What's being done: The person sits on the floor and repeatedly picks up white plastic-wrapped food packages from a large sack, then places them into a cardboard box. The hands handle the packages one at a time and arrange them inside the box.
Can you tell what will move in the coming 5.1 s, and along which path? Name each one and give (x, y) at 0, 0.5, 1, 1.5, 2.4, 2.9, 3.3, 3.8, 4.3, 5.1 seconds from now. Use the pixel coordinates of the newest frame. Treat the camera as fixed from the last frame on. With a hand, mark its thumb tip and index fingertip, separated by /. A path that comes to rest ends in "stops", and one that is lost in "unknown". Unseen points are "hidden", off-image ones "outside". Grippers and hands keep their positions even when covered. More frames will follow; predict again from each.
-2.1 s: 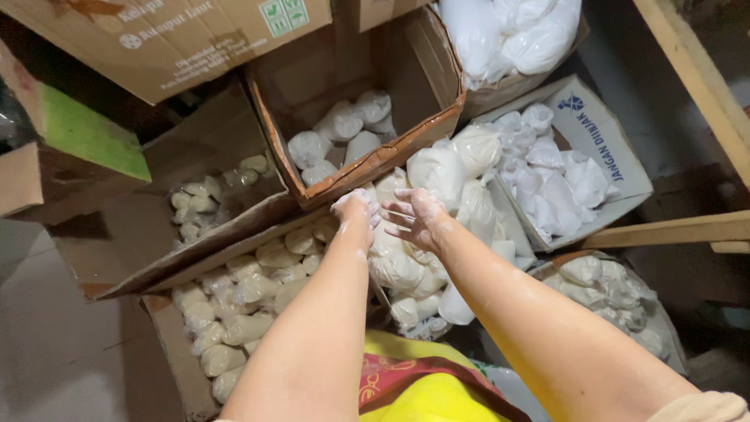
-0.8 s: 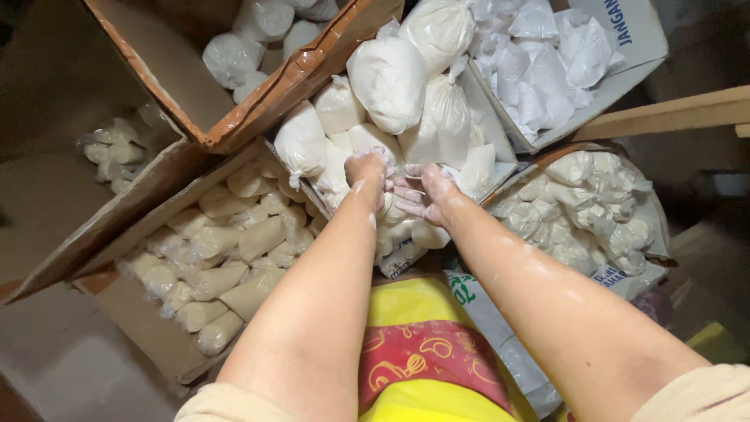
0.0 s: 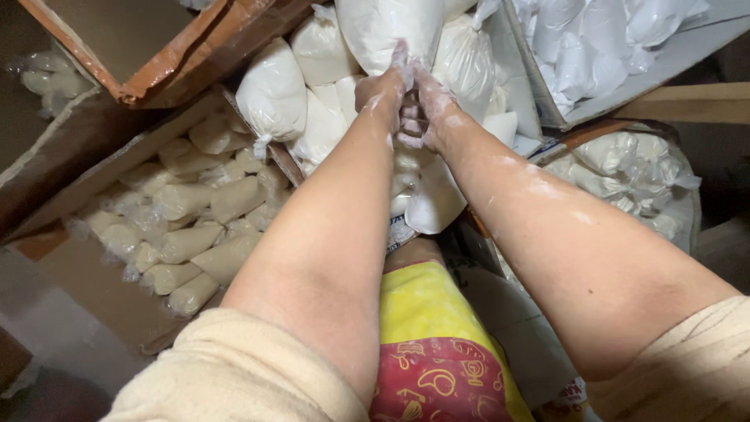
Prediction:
white flour bag: (389, 29) (386, 24) (380, 117) (351, 262) hidden outside stops
left hand: (405, 49)/(399, 89) (402, 64)/(396, 90) (385, 131)/(367, 138) (366, 255)/(341, 261) unknown
right hand: (418, 68)/(400, 94) (405, 82)/(400, 89) (400, 146)/(400, 159) (430, 273)/(424, 273) unknown

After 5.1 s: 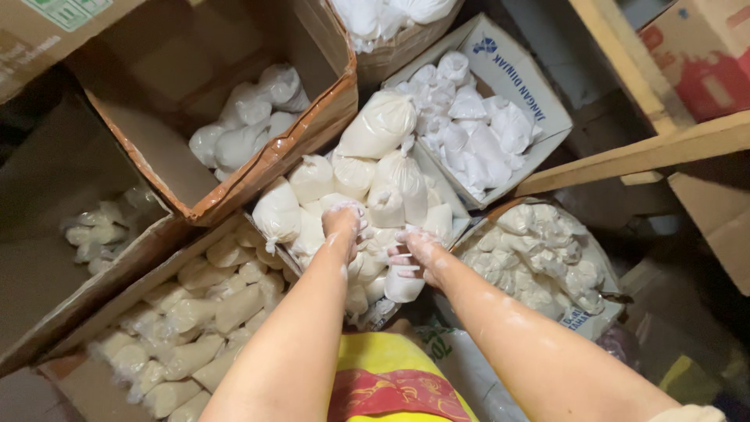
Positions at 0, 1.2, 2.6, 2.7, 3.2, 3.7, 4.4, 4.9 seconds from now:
cream flour bag: (397, 191) (395, 167) (402, 214) (400, 214) (319, 195) (236, 149) (249, 133) (249, 133)
left hand: (355, 209)/(359, 205) (383, 162)/(381, 164) (373, 210)/(372, 209) (364, 210)/(365, 221) (255, 176)/(330, 184) (195, 154)/(241, 152) (273, 159)/(278, 159) (274, 178)/(283, 177)
right hand: (399, 238)/(396, 237) (392, 160)/(389, 162) (397, 189)/(419, 173) (391, 189)/(414, 176) (316, 141)/(315, 144) (221, 98)/(235, 90) (285, 171)/(285, 164) (313, 179)/(312, 175)

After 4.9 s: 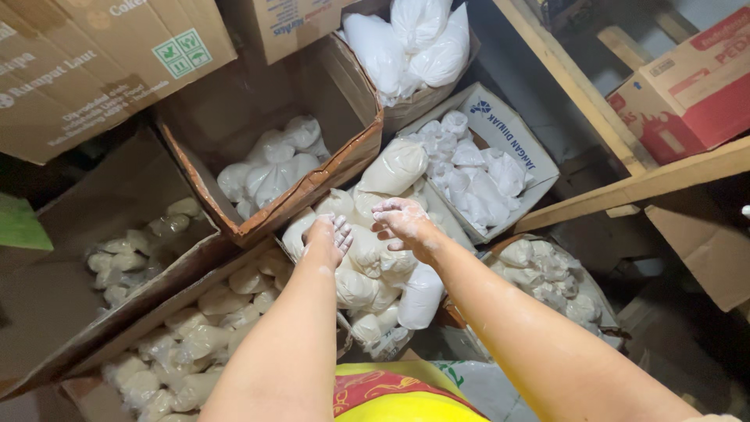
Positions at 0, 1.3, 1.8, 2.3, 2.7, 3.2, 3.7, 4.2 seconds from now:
long cream flour bag: (394, 168) (394, 168) (394, 168) (398, 150) (400, 158) (405, 181) (404, 239) (358, 233)
left hand: (331, 216)/(337, 215) (384, 232)/(379, 234) (396, 209)/(395, 212) (395, 203)/(391, 205) (392, 212)/(387, 214) (399, 211)/(393, 213) (385, 237)/(390, 251) (331, 202)/(367, 216)
right hand: (378, 217)/(375, 213) (424, 218)/(422, 219) (414, 179)/(412, 182) (420, 139)/(425, 140) (415, 146)/(423, 142) (413, 190)/(426, 168) (415, 231)/(426, 213) (368, 227)/(378, 198)

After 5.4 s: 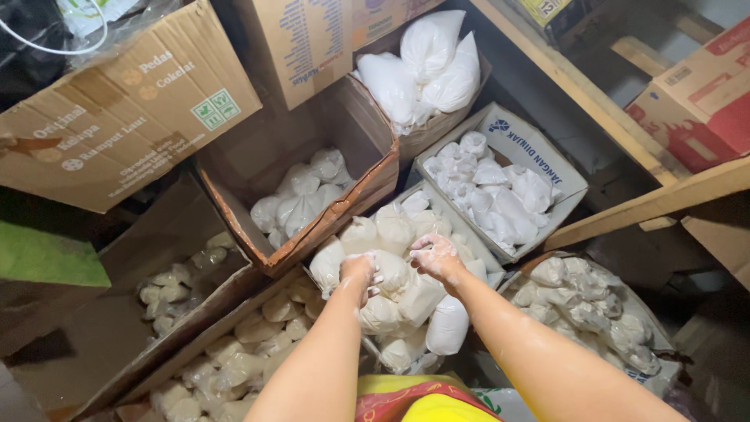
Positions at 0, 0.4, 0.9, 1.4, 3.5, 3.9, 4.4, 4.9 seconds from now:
plump white flour bag: (394, 227) (394, 227) (394, 227) (394, 227) hidden (393, 253) (405, 246) (422, 278)
left hand: (374, 252)/(376, 257) (377, 257)/(379, 264) (388, 266)/(389, 273) (392, 284)/(392, 292) unknown
right hand: (413, 253)/(414, 249) (446, 275)/(445, 273) (463, 289)/(460, 288) (459, 292)/(456, 292) unknown

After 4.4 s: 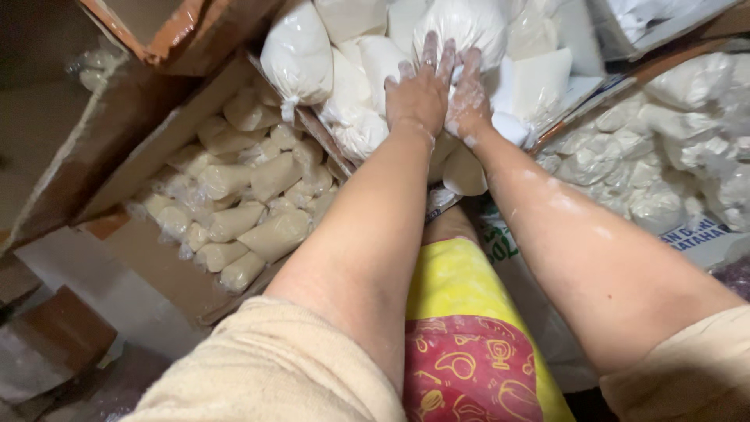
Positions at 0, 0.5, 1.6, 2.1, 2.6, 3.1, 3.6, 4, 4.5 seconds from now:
plump white flour bag: (462, 30) (478, 139) outside stops
left hand: (435, 86)/(448, 41) (448, 213)/(431, 112) (34, 100)/outside (209, 216)/(212, 194) (267, 259)/(273, 234) (330, 270)/(325, 249) (376, 232)/(364, 214) (387, 196)/(381, 175) (402, 163)/(386, 138)
right hand: (428, 82)/(469, 50) (460, 133)/(533, 121) outside (209, 227)/(222, 192) (370, 244)/(380, 222) (424, 269)/(427, 251) (443, 228)/(445, 215) (450, 189)/(451, 177) (442, 155)/(447, 152)

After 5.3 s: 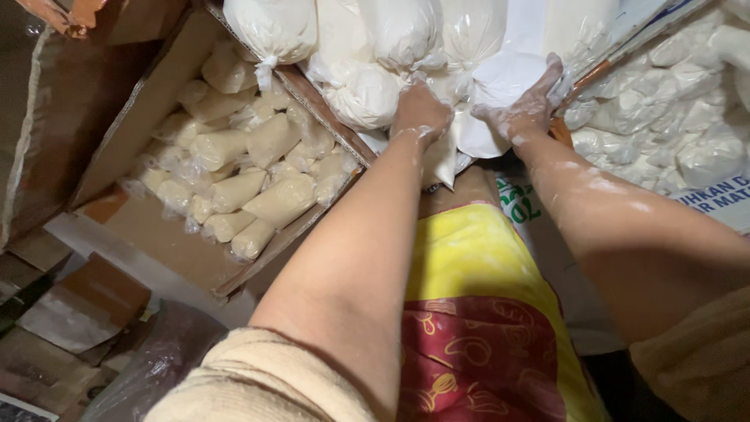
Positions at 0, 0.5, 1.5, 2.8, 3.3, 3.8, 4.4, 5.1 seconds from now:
small bright white bag: (502, 96) (502, 94) (491, 75) outside hidden hidden hidden hidden
left hand: (439, 105)/(422, 88) (443, 112)/(424, 87) (460, 106)/(427, 89) outside outside (565, 129)/(512, 73) (497, 129)/(463, 96) (459, 121)/(438, 113)
right hand: (476, 107)/(558, 53) (497, 106)/(558, 65) (478, 104)/(500, 72) outside outside outside (676, 39)/(649, 33) (522, 84)/(519, 86)

